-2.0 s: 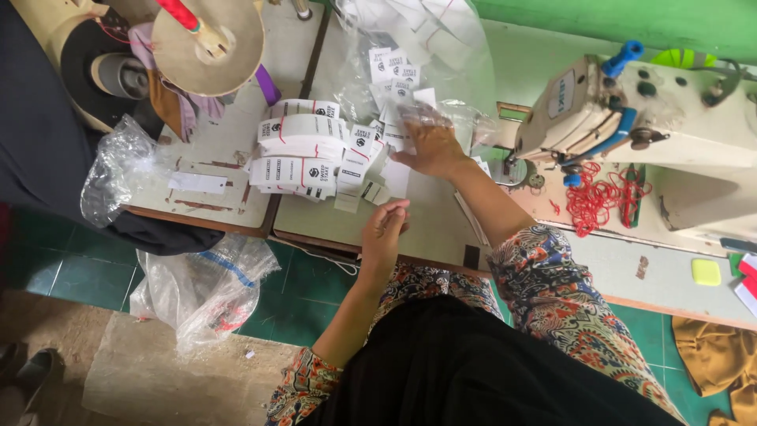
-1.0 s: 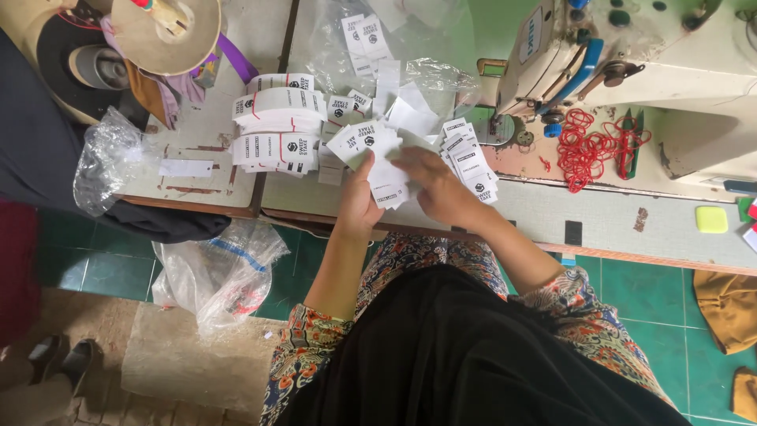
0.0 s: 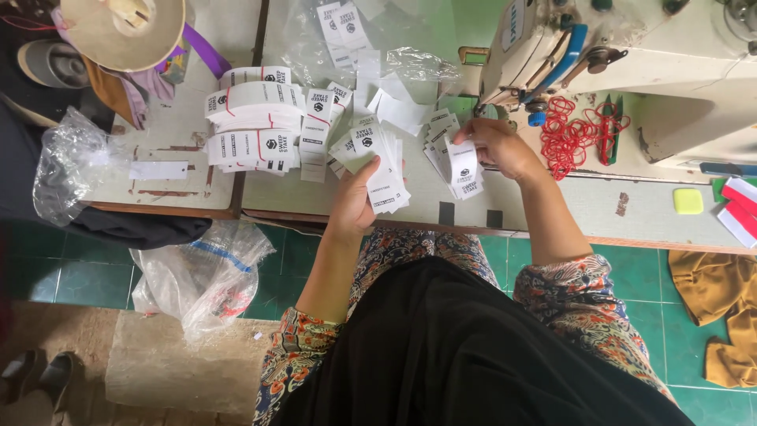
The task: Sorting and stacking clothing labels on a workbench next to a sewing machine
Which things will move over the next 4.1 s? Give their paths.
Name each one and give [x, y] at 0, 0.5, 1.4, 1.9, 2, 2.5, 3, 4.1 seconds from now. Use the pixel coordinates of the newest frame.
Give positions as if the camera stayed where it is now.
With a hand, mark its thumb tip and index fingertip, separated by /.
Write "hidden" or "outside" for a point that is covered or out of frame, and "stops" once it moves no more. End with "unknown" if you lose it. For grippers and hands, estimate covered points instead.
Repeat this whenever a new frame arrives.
handful of white clothing labels: [373, 163] [401, 170] [349, 152] [393, 176] [401, 184] [376, 130] [401, 111] [389, 158]
left hand: [382, 157]/[381, 146] [410, 177]/[410, 163] [357, 159]/[303, 110] [396, 193]/[355, 115] [401, 197]/[358, 116] [323, 124]/[285, 115] [363, 149]/[370, 144] [362, 116]/[371, 113]
right hand: [470, 133]/[456, 143] [400, 151]/[381, 102] [421, 133]/[413, 130] [369, 130]/[365, 76] [379, 163]/[364, 121] [398, 132]/[391, 123] [404, 115]/[408, 105] [424, 178]/[417, 134]

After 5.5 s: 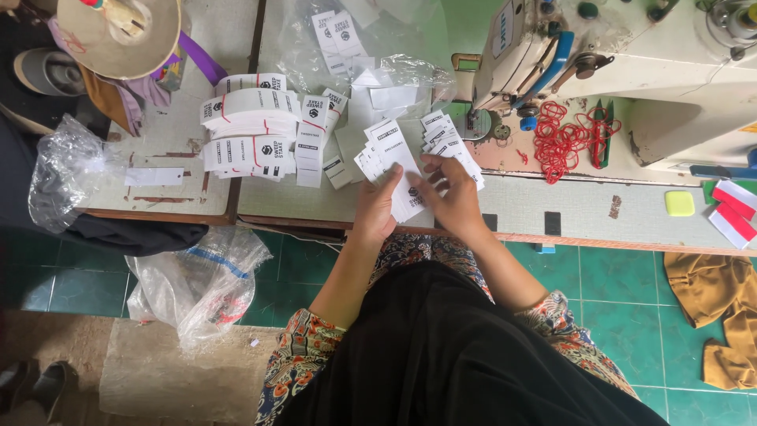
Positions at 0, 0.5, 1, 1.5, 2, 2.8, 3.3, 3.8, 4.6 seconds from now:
white printed clothing label: [397, 169] [394, 171] [397, 174] [455, 154] [445, 129] [445, 129] hidden hidden hidden
white printed clothing label: hidden hidden hidden [397, 167] [399, 165] [394, 176] [467, 152] [451, 118] [451, 118]
left hand: [403, 160]/[402, 158] [396, 165]/[398, 162] [398, 169]/[398, 163] [402, 170]/[401, 162] [407, 181]/[402, 171] stops
right hand: [413, 179]/[422, 161] [407, 170]/[408, 156] [408, 172]/[407, 170] [460, 149]/[466, 133] [422, 162]/[423, 139] [410, 175]/[399, 154] [453, 152]/[448, 149] [429, 159]/[425, 150] [410, 169]/[411, 150]

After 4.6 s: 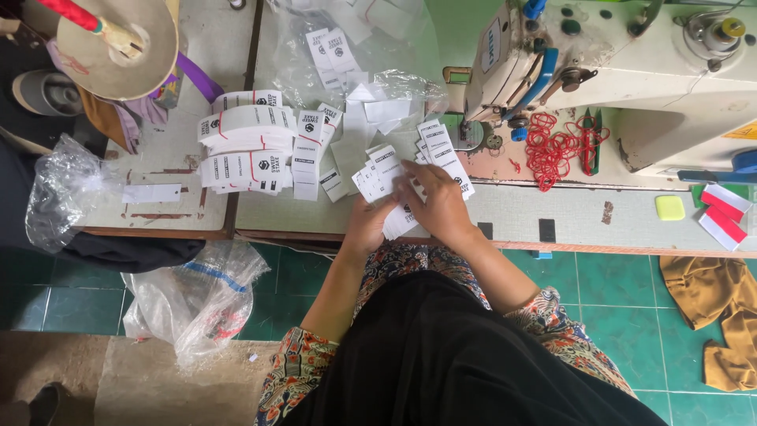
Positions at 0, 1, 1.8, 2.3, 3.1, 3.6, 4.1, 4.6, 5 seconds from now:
white printed clothing label: [392, 181] [403, 189] [402, 189] [402, 191] [443, 169] [438, 140] hidden hidden hidden
white printed clothing label: hidden hidden hidden hidden [408, 189] [416, 199] [440, 169] [456, 170] [445, 181]
right hand: [405, 181]/[405, 163] [402, 165]/[396, 147] [404, 158]/[398, 143] [404, 159]/[397, 147] [442, 164]/[439, 158] [400, 184]/[394, 161] [441, 159]/[435, 155] [444, 163]/[462, 132] [438, 181]/[451, 146]

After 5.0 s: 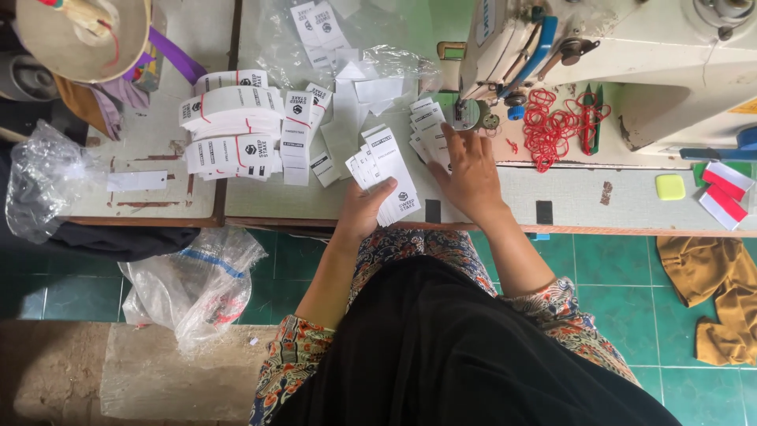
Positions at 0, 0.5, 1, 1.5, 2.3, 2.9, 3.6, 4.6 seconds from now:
white printed clothing label: [394, 173] [397, 175] [397, 171] [442, 146] [429, 120] hidden hidden hidden
white printed clothing label: hidden hidden hidden [393, 174] [389, 173] [446, 151] [435, 145] [435, 145]
right hand: [434, 161]/[446, 124] [386, 149]/[378, 135] [402, 167]/[400, 165] [451, 131]/[452, 107] [398, 170]/[396, 165] [450, 141]/[453, 114] [421, 192]/[413, 179] [423, 178]/[461, 134]

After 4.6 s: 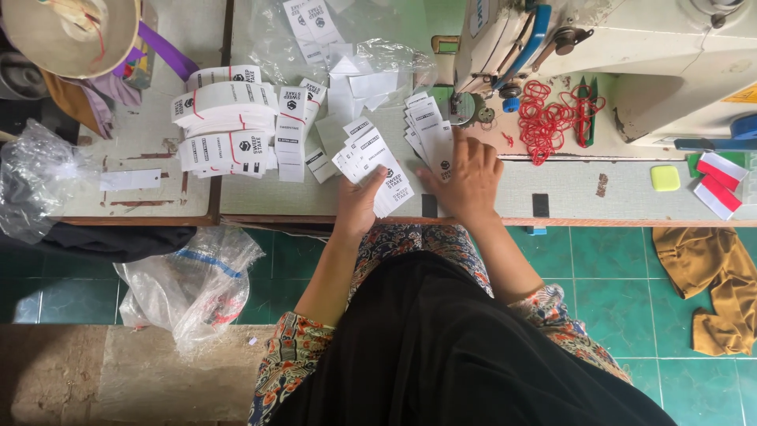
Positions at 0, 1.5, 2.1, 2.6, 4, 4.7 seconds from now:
white printed clothing label: [382, 162] [383, 160] [401, 145] [422, 122] [422, 122] hidden
white printed clothing label: hidden hidden [379, 173] [376, 170] [447, 144] [437, 135]
white printed clothing label: hidden hidden hidden hidden [388, 161] [378, 146]
left hand: [390, 165]/[384, 161] [392, 166]/[383, 157] [391, 170]/[382, 151] [372, 159]/[372, 142] [390, 173]/[399, 155] [388, 174]/[381, 150]
right hand: [420, 172]/[458, 128] [439, 161]/[444, 153] [420, 160]/[421, 146] [396, 179]/[398, 155] [449, 131]/[446, 121] [396, 163]/[394, 142]

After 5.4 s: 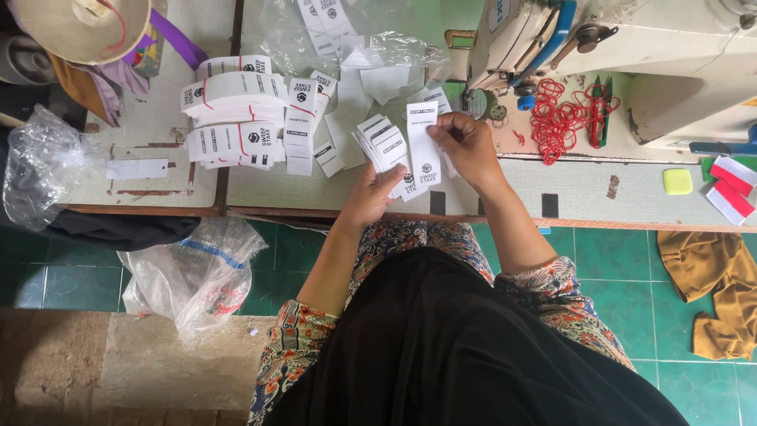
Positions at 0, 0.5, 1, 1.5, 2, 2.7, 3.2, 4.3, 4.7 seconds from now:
white printed clothing label: [423, 143] [439, 113] [439, 113] hidden hidden hidden hidden hidden hidden
white printed clothing label: hidden [411, 152] [411, 150] [442, 122] [436, 109] hidden hidden hidden hidden
white printed clothing label: hidden hidden hidden [397, 162] [402, 166] [443, 126] [439, 115] stops
white printed clothing label: hidden hidden hidden hidden hidden [399, 163] [402, 155] [417, 165] [414, 165]
left hand: [404, 171]/[400, 150] [407, 172]/[401, 152] [405, 169]/[399, 151] [405, 172]/[405, 157] [409, 175]/[409, 157] [412, 174]/[409, 151] [402, 176]/[399, 152] [408, 169]/[409, 166] [409, 171]/[409, 170]
right hand: [429, 129]/[429, 130] [411, 144]/[411, 133] [406, 151]/[402, 138] [443, 125]/[442, 109] [404, 163]/[402, 145] [443, 127]/[439, 115] [409, 158]/[415, 126] [423, 157]/[420, 147] [416, 160]/[414, 147]

